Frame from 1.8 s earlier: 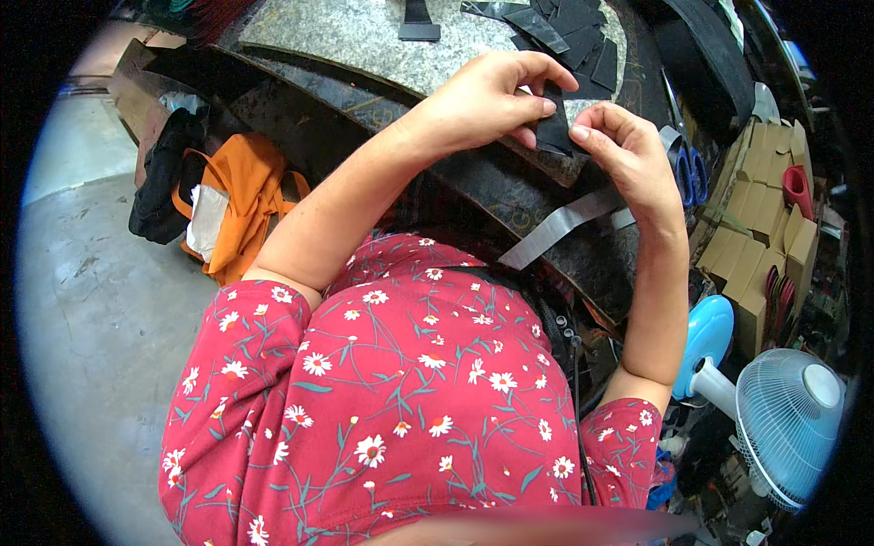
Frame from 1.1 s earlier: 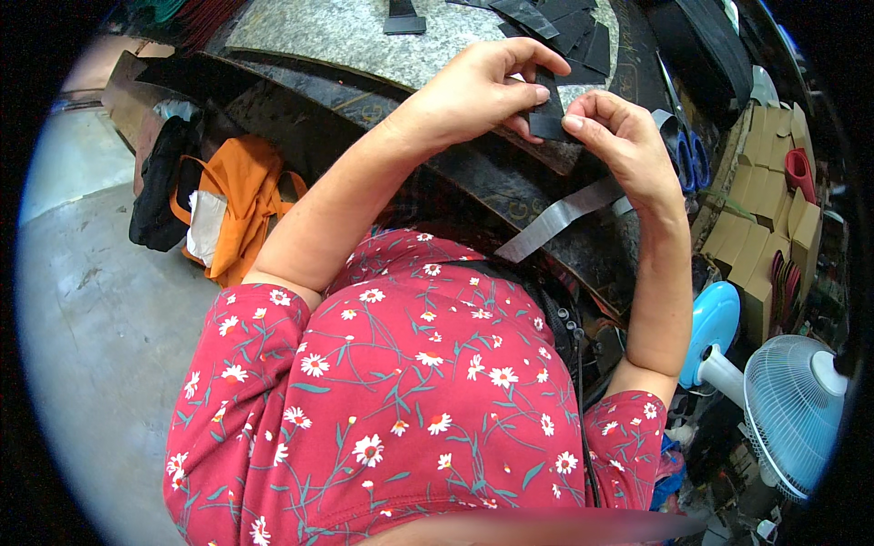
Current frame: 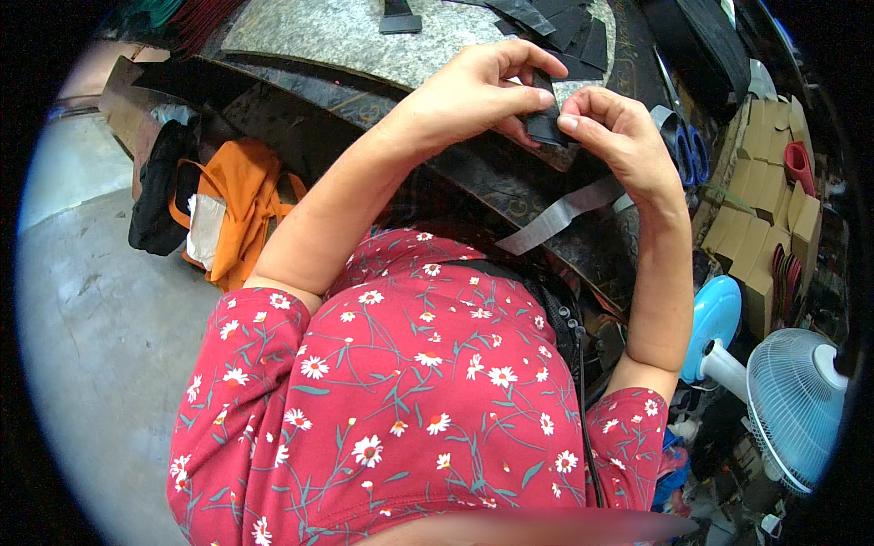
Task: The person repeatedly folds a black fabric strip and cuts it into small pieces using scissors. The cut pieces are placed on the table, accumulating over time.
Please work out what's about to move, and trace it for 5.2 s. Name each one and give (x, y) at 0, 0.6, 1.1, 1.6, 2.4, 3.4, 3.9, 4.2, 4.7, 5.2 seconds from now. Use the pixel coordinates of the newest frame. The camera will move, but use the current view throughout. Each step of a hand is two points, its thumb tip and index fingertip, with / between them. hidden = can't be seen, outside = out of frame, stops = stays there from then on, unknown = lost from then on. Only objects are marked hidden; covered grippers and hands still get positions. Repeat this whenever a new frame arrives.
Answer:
blue-handled scissors: (686, 139) (686, 139) (700, 161) (608, 212) (645, 188) (688, 147) (688, 147) (688, 147) (688, 147) (683, 139)
long black fabric strip: (567, 209) (579, 178) (598, 165) (581, 174) (596, 163) (574, 188) (601, 200) (596, 204) (594, 206) (607, 164)
small black tapered piece: (544, 109) (536, 86) (516, 64) (532, 73) (426, 24) (358, 13) stops
small black tapered piece: hidden hidden hidden hidden hidden (529, 33) (558, 84) (562, 82) (564, 84) (551, 65)
left hand: (552, 106)/(563, 75) (541, 108)/(558, 60) (534, 87)/(542, 56) (555, 93)/(549, 51) (435, 30)/(429, 2) (503, 28)/(525, 9) (545, 73)/(566, 70) (537, 80)/(571, 75) (552, 92)/(571, 76) (552, 85)/(561, 71)
right hand: (559, 120)/(562, 125) (606, 114)/(638, 81) (697, 180)/(698, 174) (605, 265)/(602, 245) (642, 237)/(646, 224) (571, 118)/(576, 101) (604, 103)/(599, 104) (585, 98)/(578, 101) (579, 101)/(577, 105) (685, 172)/(700, 160)

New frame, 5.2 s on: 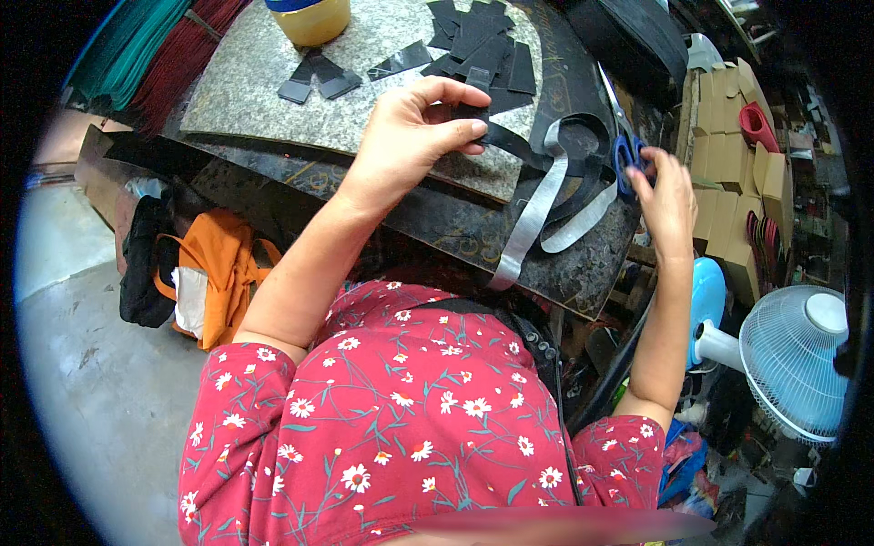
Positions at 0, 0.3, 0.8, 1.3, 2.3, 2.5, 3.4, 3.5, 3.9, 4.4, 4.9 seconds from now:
blue-handled scissors: (625, 139) (652, 171) (564, 247) (549, 243) (614, 169) (614, 169) (614, 169) (614, 169) (614, 169) (629, 156) (577, 231)
long black fabric strip: (549, 184) (546, 187) (533, 214) (528, 216) (535, 219) (536, 216) (540, 229) (541, 229) (541, 228) (543, 192) (536, 202)
small black tapered piece: (474, 104) (461, 97) (468, 106) (467, 118) hidden hidden (310, 83) stops
small black tapered piece: (399, 61) (399, 61) (399, 61) (399, 61) (406, 46) (424, 61) (480, 139) (480, 140) (483, 141) (481, 118) (482, 111)
left hand: (481, 122)/(488, 105) (472, 104)/(477, 92) (494, 126)/(478, 95) (497, 134)/(487, 101) (391, 55)/(394, 39) (412, 69)/(421, 61) (463, 126)/(492, 122) (463, 125)/(492, 122) (488, 148)/(496, 127) (486, 130)/(497, 105) (493, 126)/(494, 94)
right hand: (635, 169)/(649, 154) (651, 199)/(647, 186) (584, 295)/(563, 276) (560, 272)/(558, 273) (522, 155)/(522, 136) (535, 146)/(537, 136) (515, 140)/(513, 140) (515, 142)/(513, 141) (514, 144)/(515, 141) (639, 195)/(650, 179) (606, 285)/(582, 264)

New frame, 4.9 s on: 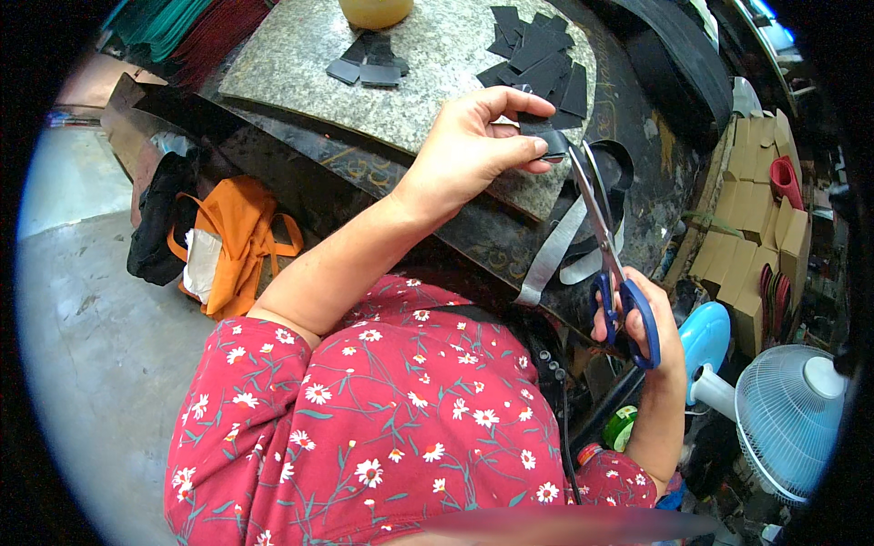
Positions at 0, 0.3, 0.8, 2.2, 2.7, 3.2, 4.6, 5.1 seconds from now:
blue-handled scissors: (612, 263) (606, 268) (588, 268) (641, 150) stops
long black fabric strip: (571, 225) (566, 232) (560, 242) (579, 251) (574, 256) (572, 257) (609, 250) (588, 214)
small black tapered piece: (535, 127) (535, 129) (528, 136) (392, 56) stops
small black tapered piece: hidden hidden hidden (528, 109) (538, 158) (537, 167) (531, 156) (439, 57)
left hand: (543, 143)/(548, 111) (543, 148)/(548, 113) (540, 149)/(539, 126) (527, 124)/(529, 107) (535, 144)/(558, 139) (538, 150)/(561, 145) (539, 164)/(547, 140) (436, 58)/(432, 31)
right hand: (626, 319)/(603, 293) (610, 320)/(598, 297) (591, 296)/(588, 292) (583, 164)/(576, 154) (565, 168)/(565, 176) (557, 171)/(560, 185) (632, 192)/(646, 174) (693, 229)/(676, 210)

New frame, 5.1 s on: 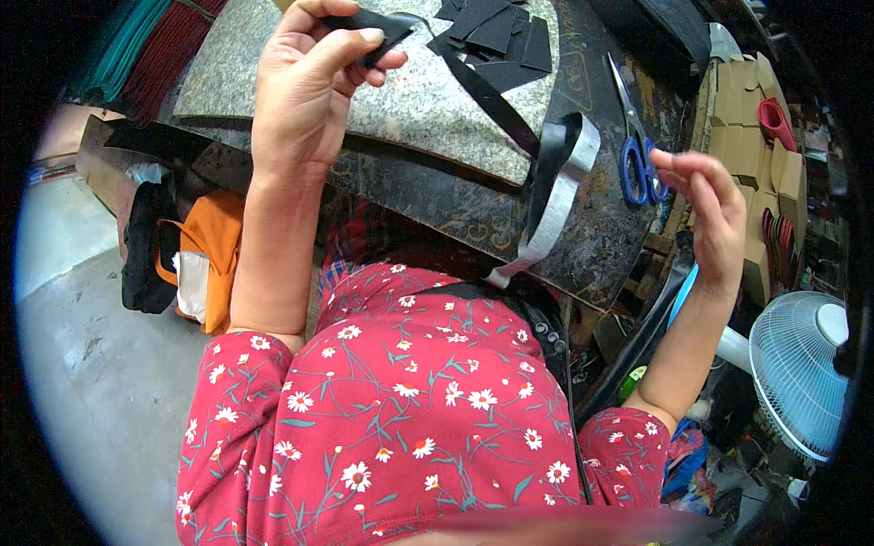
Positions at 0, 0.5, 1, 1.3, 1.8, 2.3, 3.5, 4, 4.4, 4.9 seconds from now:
blue-handled scissors: (635, 139) (643, 158) (570, 211) (568, 215) (635, 163) (583, 74) stops
long black fabric strip: (567, 171) (569, 174) (553, 197) (549, 202) (566, 180) (566, 180) (578, 185) (558, 232) (553, 235) (553, 239)
small black tapered piece: (369, 30) (470, 90) (469, 92) (467, 93) (344, 43) stops
small black tapered piece: hidden hidden hidden hidden hidden hidden (460, 35) (488, 105) (488, 109) (491, 102)
left hand: (373, 34)/(365, 8) (485, 101)/(480, 74) (486, 98)/(470, 67) (482, 101)/(469, 67) (362, 53)/(350, 15) (433, 44)/(435, 20) (452, 22)/(468, 9) (493, 91)/(519, 83) (486, 97)/(513, 83) (495, 131)/(518, 79)
right hand: (686, 174)/(664, 157) (637, 202)/(637, 185) (599, 283)/(574, 245) (596, 277)/(575, 243) (633, 195)/(639, 191) (607, 136)/(620, 118) (581, 82)/(576, 83) (520, 127)/(520, 122) (522, 129)/(522, 126) (525, 132)/(529, 124)

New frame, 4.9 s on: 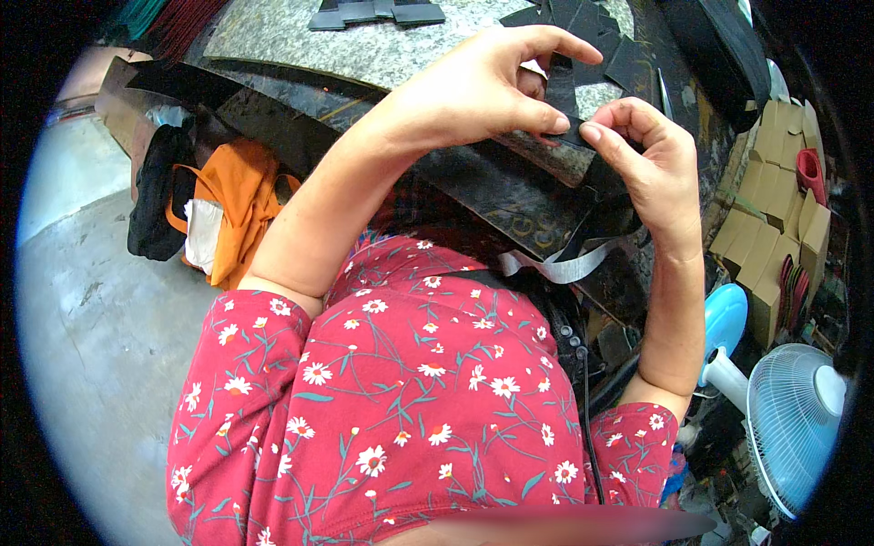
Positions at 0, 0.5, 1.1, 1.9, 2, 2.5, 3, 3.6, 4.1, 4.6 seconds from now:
blue-handled scissors: (664, 98) (672, 175) (632, 245) (624, 237) (663, 224) (681, 98) stops
long black fabric strip: (597, 246) (606, 210) (596, 213) (595, 209) (595, 209) (595, 209) (612, 207) (598, 222) (595, 230) (594, 232)
small black tapered piece: (561, 93) (551, 58) (551, 63) (453, 5) (415, 2) outside stops
small black tapered piece: hidden hidden hidden hidden hidden hidden (554, 8) (562, 89) (563, 93) (565, 97)
left hand: (557, 123)/(589, 74) (576, 86)/(585, 49) (581, 88)/(581, 45) (473, 14)/outside outside (600, 45)/(596, 17) (535, 15)/outside (561, 74)/(584, 73) (546, 74)/(583, 82) (566, 105)/(582, 85)
right hand: (586, 130)/(590, 122) (669, 219)/(689, 206) (643, 303)/(613, 270) (615, 290)/(618, 265) (647, 257)/(652, 242) (669, 162)/(690, 153) (612, 115)/(620, 111) (611, 111)/(603, 117) (591, 111)/(588, 111) (585, 112)/(584, 111)

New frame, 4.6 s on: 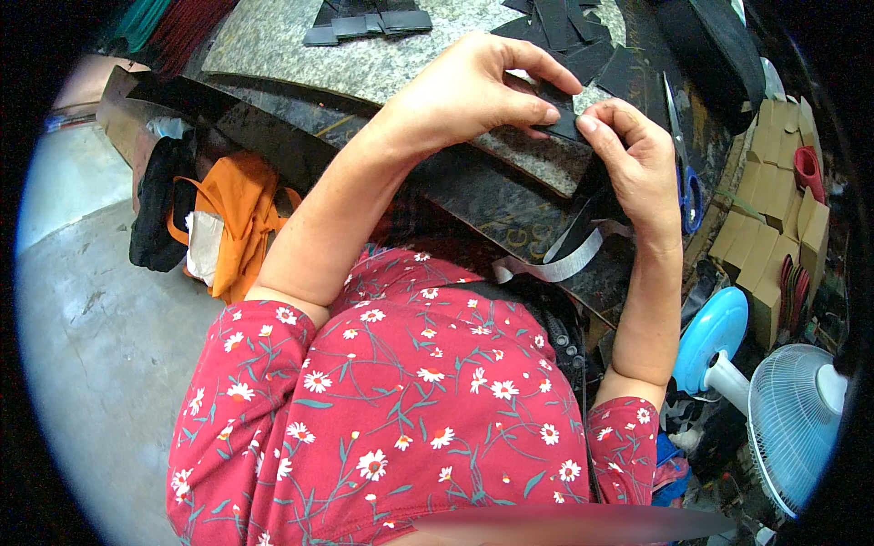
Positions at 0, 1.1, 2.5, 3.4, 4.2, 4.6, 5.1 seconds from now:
blue-handled scissors: (684, 171) (630, 261) (682, 166) (675, 159) hidden hidden hidden
long black fabric strip: (587, 239) (584, 199) (597, 190) (648, 150) (650, 227) (643, 234) (629, 251)
small black tapered piece: (557, 106) (535, 66) (399, 11) stops
small black tapered piece: hidden hidden hidden (564, 78) (592, 58) (549, 71) (562, 120)
left hand: (559, 114)/(574, 94) (564, 87)/(560, 46) (551, 92)/(561, 67) (472, 36)/(476, 23) (562, 94)/(564, 74) (539, 74)/(571, 24) (554, 103)/(578, 112)
right hand: (578, 120)/(577, 120) (656, 328)/(619, 283) (682, 196)/(705, 188) (733, 177)/(735, 149) (666, 145)/(664, 127) (653, 141)/(649, 136) (599, 132)/(599, 133)

